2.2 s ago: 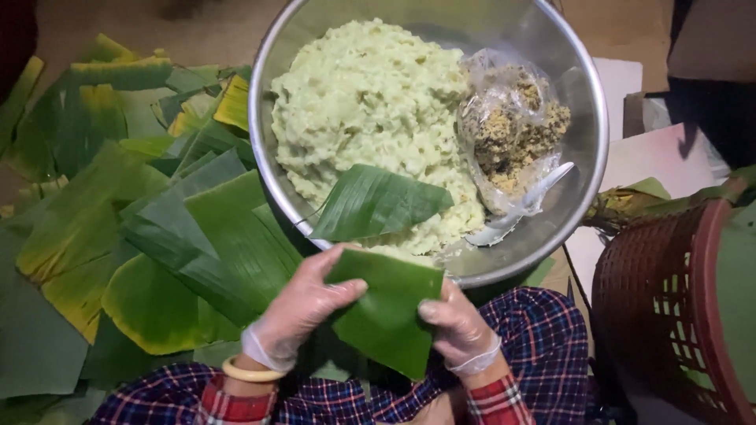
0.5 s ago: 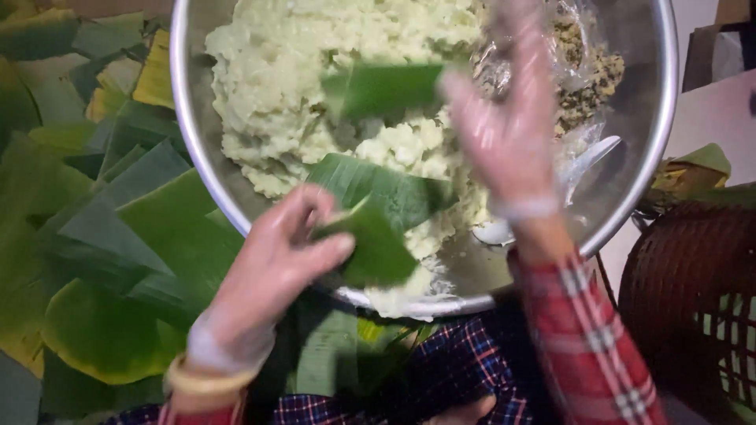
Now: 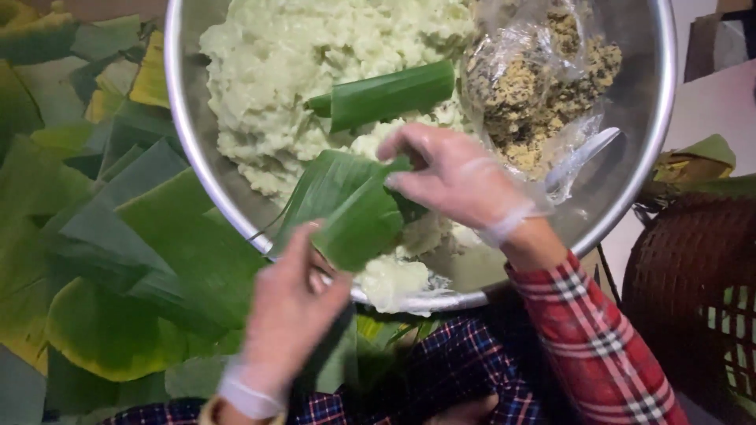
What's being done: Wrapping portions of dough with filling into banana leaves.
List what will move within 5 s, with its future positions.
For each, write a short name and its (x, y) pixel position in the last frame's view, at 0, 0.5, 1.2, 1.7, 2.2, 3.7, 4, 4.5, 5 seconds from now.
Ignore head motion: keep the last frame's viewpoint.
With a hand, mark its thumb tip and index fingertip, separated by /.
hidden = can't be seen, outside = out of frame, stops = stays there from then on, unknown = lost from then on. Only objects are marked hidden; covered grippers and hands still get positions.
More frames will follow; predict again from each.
small glossy banana leaf piece: (360, 222) (347, 211) (310, 188) stops
pale green dough portion: hidden hidden (375, 272) (363, 270) (410, 290) (369, 249) (379, 238) (361, 237) (359, 236)
brown crumbly filling portion: hidden hidden hidden hidden hidden hidden (517, 87) (541, 154) (371, 253)
left hand: (341, 277)/(324, 221) (367, 285)/(351, 249) (262, 282)/(271, 257) (307, 267)/(315, 244) (348, 256)/(362, 230) (378, 238)/(383, 210) (389, 247)/(385, 202) (372, 227)/(374, 191) (330, 221)/(363, 188)
right hand: (398, 181)/(386, 166) (347, 171)/(347, 157) (382, 273)/(400, 283) (368, 270)/(388, 282) (402, 278)/(399, 288) (509, 106)/(508, 69) (495, 101)/(499, 77) (498, 162)/(498, 150) (364, 265)/(352, 241)

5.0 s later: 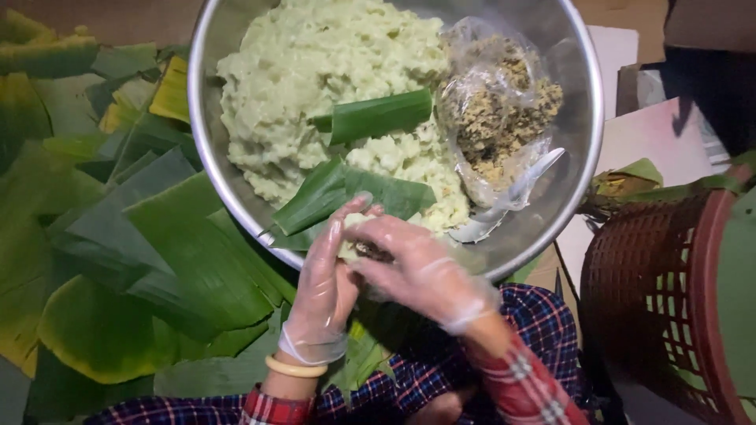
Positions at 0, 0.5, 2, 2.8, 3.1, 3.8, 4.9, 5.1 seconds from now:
left hand: (332, 221)/(357, 197) (348, 223)/(354, 196) (356, 228)/(360, 200) (360, 229)/(364, 198) (359, 229)/(363, 199) stops
right hand: (360, 258)/(350, 238) (368, 251)/(348, 234) (373, 243)/(364, 220) (380, 242)/(366, 230) (378, 243)/(367, 232) (378, 242)/(369, 235) (360, 252)/(362, 240) (356, 249)/(362, 219)

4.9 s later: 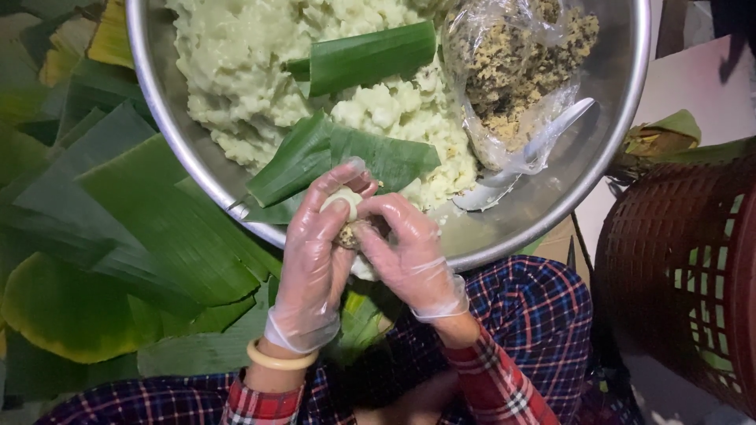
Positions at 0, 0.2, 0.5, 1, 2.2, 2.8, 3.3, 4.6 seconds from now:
brown crumbly filling portion: (348, 234) (355, 225) (354, 221) (359, 225) (360, 218) (369, 227) (364, 208) (363, 215)
left hand: (346, 201)/(349, 163) (344, 201)/(347, 163) (341, 200)/(345, 162) (344, 199)/(348, 163) (340, 205)/(349, 171) (349, 216)/(353, 180) (346, 205)/(340, 171) (354, 202)/(350, 172)
right hand: (353, 227)/(355, 213) (347, 223)/(354, 188) (341, 225)/(342, 184) (344, 229)/(347, 199) (363, 226)/(349, 189) (365, 239)/(360, 183) (362, 238)/(369, 196) (368, 225)/(364, 211)

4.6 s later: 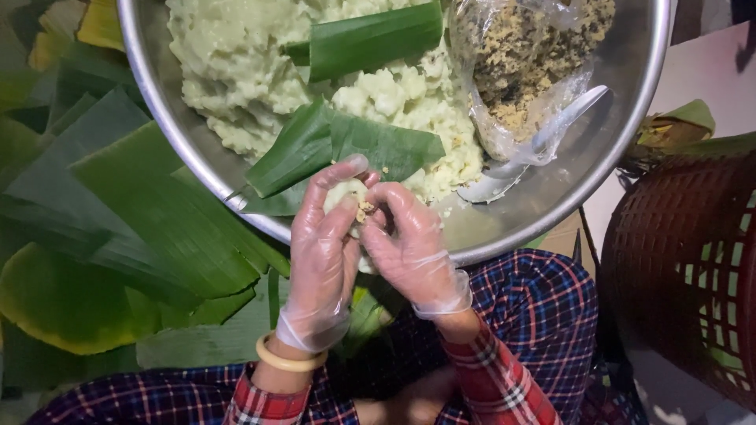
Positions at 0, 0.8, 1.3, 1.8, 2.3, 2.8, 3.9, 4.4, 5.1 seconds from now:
pale green dough portion: (348, 201) (348, 201) (348, 200) (348, 201) (347, 201) (347, 202) (356, 204) (331, 198) (284, 201)
brown crumbly filling portion: (363, 209) (363, 207) (362, 206) (363, 206) (362, 206) (363, 207) (356, 210) (325, 209) (277, 208)
left hand: (353, 196)/(349, 163) (352, 196)/(349, 160) (353, 196)/(350, 159) (352, 196)/(350, 160) (355, 196)/(351, 161) (354, 198)/(349, 164) (332, 191)/(344, 161) (350, 200)/(339, 166) (254, 189)/(263, 158)
right hand: (368, 219)/(365, 205) (366, 218)/(363, 205) (369, 219)/(364, 204) (371, 219)/(364, 204) (369, 220)/(363, 206) (370, 220)/(366, 210) (355, 212)/(363, 174) (356, 217)/(346, 189) (398, 243)/(395, 213)

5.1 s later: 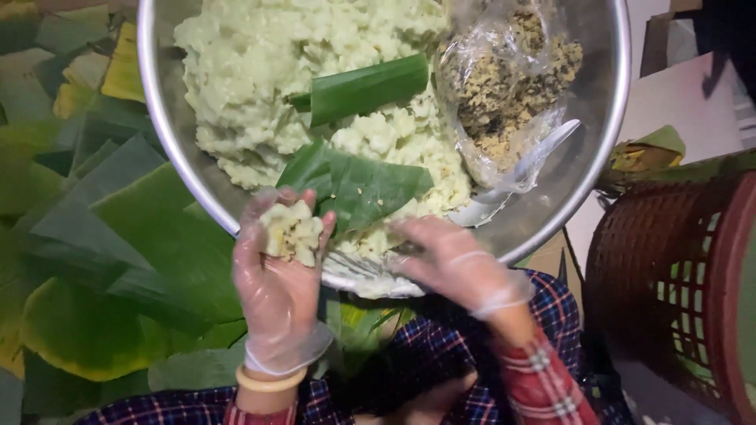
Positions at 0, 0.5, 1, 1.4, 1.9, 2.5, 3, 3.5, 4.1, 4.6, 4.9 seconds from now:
small glossy banana leaf piece: (304, 170) (304, 170) (304, 170) (304, 170) (304, 170) (303, 191) (304, 166) (302, 192) (307, 173) (347, 216) (335, 194)
pale green dough portion: (291, 231) (313, 231) (345, 239) (393, 240) (402, 237) (402, 221) (397, 219) (394, 220) (399, 221) (389, 240) (410, 212)
brown crumbly filling portion: (285, 237) (319, 237) hidden hidden hidden hidden hidden hidden hidden hidden hidden
left hand: (265, 223)/(272, 195) (272, 215)/(295, 189) (325, 231)/(323, 205) (340, 260)/(350, 193) (295, 183)/(296, 157) (282, 184)/(274, 180) (328, 222)/(326, 211) (360, 276)/(367, 244) (311, 208)/(284, 202) (342, 221)/(328, 214) (328, 209)/(316, 200)
right hand: (392, 263)/(389, 236) (377, 259)/(371, 258) (335, 261)/(359, 198) (381, 243)/(380, 208) (378, 229)/(372, 207) (375, 220)/(375, 200) (372, 215)/(370, 209) (377, 215)/(369, 194) (371, 211)/(375, 215) (362, 230)/(359, 207) (378, 211)/(379, 184)

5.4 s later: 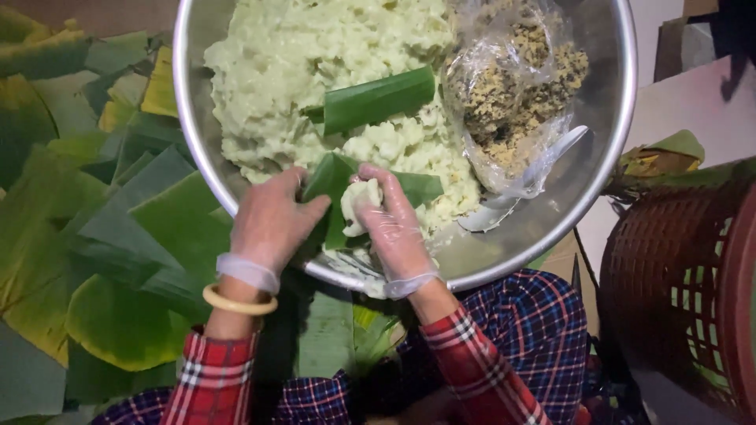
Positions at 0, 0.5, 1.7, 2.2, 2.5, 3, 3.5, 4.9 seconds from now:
small glossy banana leaf piece: (328, 198) (302, 255) (299, 260) (285, 293) (283, 307) (293, 386) (323, 409) (316, 327)
ribbed matte banana leaf piece: (396, 188) (349, 216) (331, 246) (321, 277) (322, 331) (341, 376) (345, 363) (328, 310)
pale green dough portion: (361, 204) (327, 242) (306, 248) (298, 289) (301, 301) (304, 368) (331, 388) hidden
left hand: (331, 205)/(310, 190) (281, 235)/(323, 210) (273, 228)/(307, 213) (276, 260)/(313, 232) (272, 269)/(324, 260) (298, 364)/(340, 308) (263, 346)/(323, 286) (319, 344)/(326, 310)
right hand: (354, 200)/(356, 165) (325, 254)/(319, 213) (364, 275)/(351, 213) (422, 220)/(423, 212) (448, 213)/(457, 209) (343, 383)/(338, 354) (356, 364)/(349, 321) (341, 357)/(338, 326)

